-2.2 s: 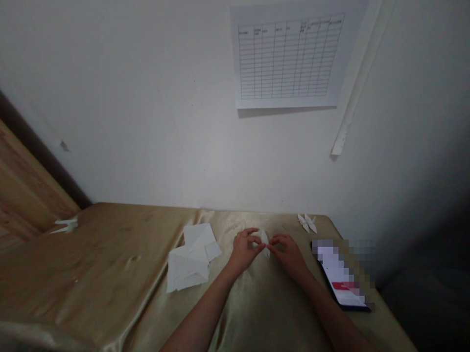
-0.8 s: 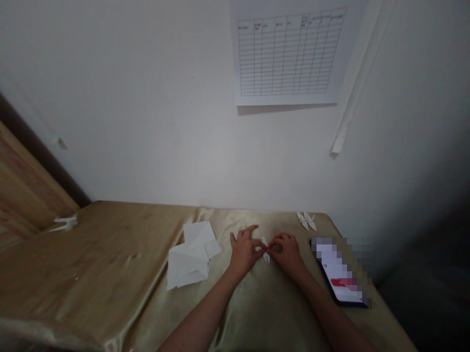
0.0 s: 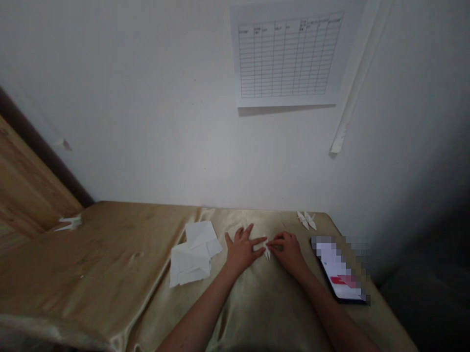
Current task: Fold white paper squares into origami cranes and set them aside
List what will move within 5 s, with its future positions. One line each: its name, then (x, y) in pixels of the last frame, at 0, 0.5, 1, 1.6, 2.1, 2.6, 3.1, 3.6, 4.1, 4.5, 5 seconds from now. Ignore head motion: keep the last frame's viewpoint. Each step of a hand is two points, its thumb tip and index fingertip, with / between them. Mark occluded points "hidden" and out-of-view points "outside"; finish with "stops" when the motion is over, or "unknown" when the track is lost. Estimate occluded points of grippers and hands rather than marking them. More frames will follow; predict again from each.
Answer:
left hand: (265, 251)/(267, 240) (266, 246)/(266, 238) (271, 257)/(265, 237) (271, 254)/(266, 239) (265, 245)/(264, 239) (269, 257)/(264, 239) (272, 259)/(261, 239) (258, 243)/(253, 241) (263, 253)/(266, 245) (265, 259)/(270, 253) (265, 261)/(266, 247)

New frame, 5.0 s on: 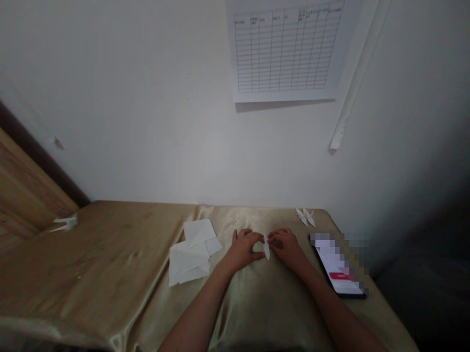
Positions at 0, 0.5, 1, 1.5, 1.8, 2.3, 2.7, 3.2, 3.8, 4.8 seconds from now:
left hand: (264, 258)/(265, 244) (266, 253)/(264, 247) (268, 253)/(265, 246) (266, 245)/(265, 244) stops

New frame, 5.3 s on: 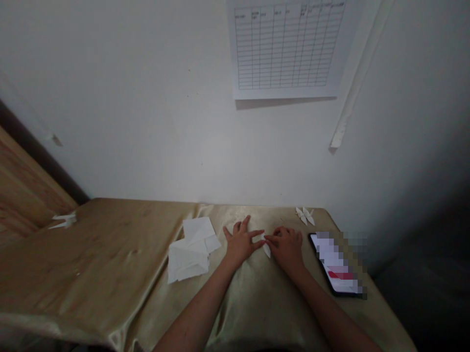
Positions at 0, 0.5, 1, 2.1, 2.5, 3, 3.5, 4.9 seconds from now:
left hand: (265, 243)/(263, 231) (265, 242)/(264, 228) (263, 242)/(267, 237) (259, 238)/(260, 237) (258, 239)/(258, 238) (257, 243)/(259, 240) (257, 242)/(261, 240) (258, 246)/(258, 245)

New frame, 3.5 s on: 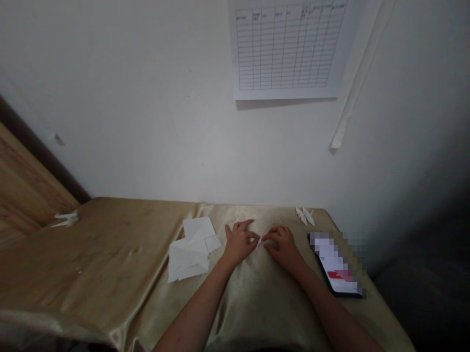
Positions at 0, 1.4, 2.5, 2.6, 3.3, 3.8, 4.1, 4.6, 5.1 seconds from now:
left hand: (257, 242)/(261, 240) (258, 246)/(258, 245) (258, 252)/(259, 244) (257, 252)/(259, 244) (259, 247)/(258, 245) stops

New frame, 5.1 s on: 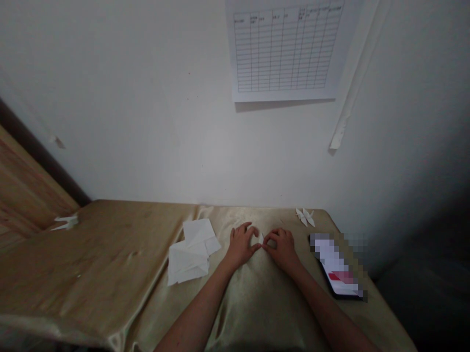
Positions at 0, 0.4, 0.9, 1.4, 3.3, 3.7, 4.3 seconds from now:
partly folded white origami paper: (260, 240) (262, 242) (262, 242) (260, 241) (267, 233) stops
right hand: (264, 244)/(264, 243) (265, 244)/(264, 242) (265, 244)/(265, 238) (266, 244)/(263, 241) (269, 236)/(268, 234) unknown

